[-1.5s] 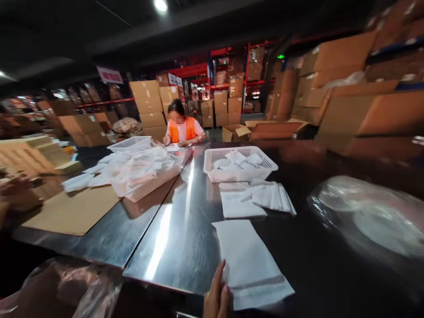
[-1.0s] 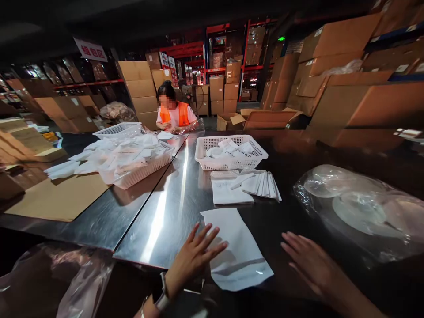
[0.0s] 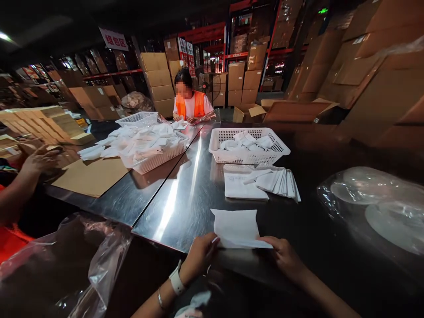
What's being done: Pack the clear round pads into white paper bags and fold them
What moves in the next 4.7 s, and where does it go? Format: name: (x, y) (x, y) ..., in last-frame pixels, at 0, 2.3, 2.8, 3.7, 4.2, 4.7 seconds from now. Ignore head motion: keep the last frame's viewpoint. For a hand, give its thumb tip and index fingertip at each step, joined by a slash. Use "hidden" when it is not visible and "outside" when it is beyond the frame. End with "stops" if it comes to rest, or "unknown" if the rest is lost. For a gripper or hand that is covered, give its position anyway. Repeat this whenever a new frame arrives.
white paper bag: (237, 229) (255, 138) (245, 137) stops
fanned stack of white leaflets: (277, 182) (277, 182) (285, 179) (283, 177) (280, 178) (281, 174)
left hand: (218, 237)/(220, 247) (245, 195)/(243, 196) (238, 192)/(240, 195) (238, 193)/(239, 196) stops
right hand: (263, 242)/(255, 248) (260, 150)/(255, 135) (261, 182)/(259, 172) (250, 178)/(242, 174) (278, 194)/(268, 186) (288, 186)/(289, 176)

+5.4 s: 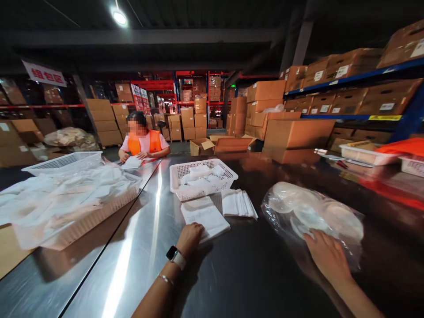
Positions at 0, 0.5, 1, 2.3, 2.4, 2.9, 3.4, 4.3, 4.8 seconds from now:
white paper bag: hidden hidden hidden hidden hidden hidden hidden (203, 211) (227, 222)
clear round pads: hidden hidden (262, 240) (253, 232) (256, 235) (243, 234) (246, 234) (215, 232) hidden
left hand: (201, 232)/(202, 237) (201, 232)/(202, 234) (200, 232)/(202, 235) (200, 232)/(202, 236) (200, 232)/(202, 236) (200, 232)/(202, 236) (203, 231)/(203, 235) (206, 234)/(213, 217) (233, 248)/(237, 247)

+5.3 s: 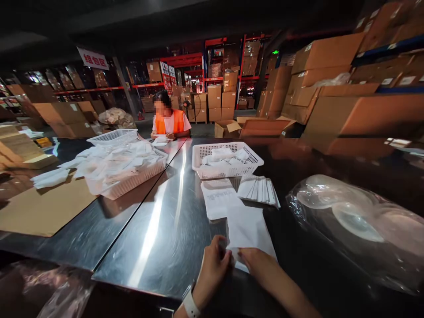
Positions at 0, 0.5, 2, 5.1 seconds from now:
white paper bag: (250, 235) (252, 239) (251, 264) (256, 185)
left hand: (229, 251)/(228, 243) (232, 259)/(227, 236) (213, 277)/(215, 256) (223, 213)/(222, 214)
right hand: (238, 254)/(235, 253) (238, 262)/(232, 268) outside (248, 195)/(236, 188)

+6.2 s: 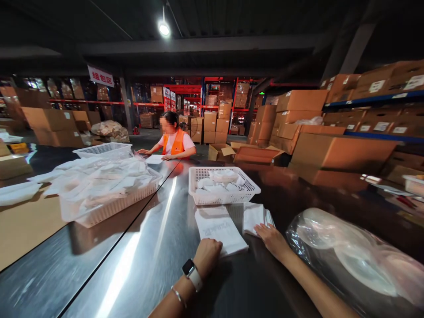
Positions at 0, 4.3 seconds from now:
fanned stack of white leaflets: (258, 218) (249, 218)
left hand: (215, 248)/(217, 251) (221, 257)/(229, 259)
right hand: (261, 233)/(253, 229) (244, 281)/(242, 272)

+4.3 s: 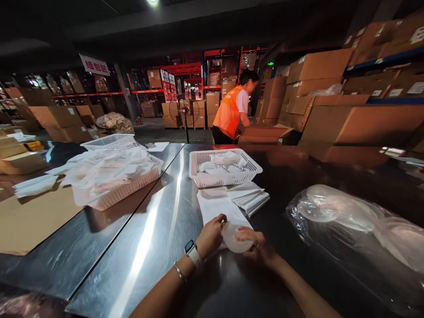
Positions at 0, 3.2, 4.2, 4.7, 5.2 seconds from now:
white paper bag: (221, 212) (245, 231) (244, 231) (239, 231) (239, 233)
white plastic basket heaped with bags: (118, 182) (115, 185) (151, 172) stops
left hand: (221, 231)/(229, 233) (154, 180)/(151, 179) (226, 230)/(220, 245) (226, 236)/(221, 241) (225, 236)/(224, 243)
right hand: (242, 251)/(239, 244) (231, 254)/(229, 261) (229, 257)/(226, 261) (229, 255)/(226, 257) (229, 255)/(226, 256)

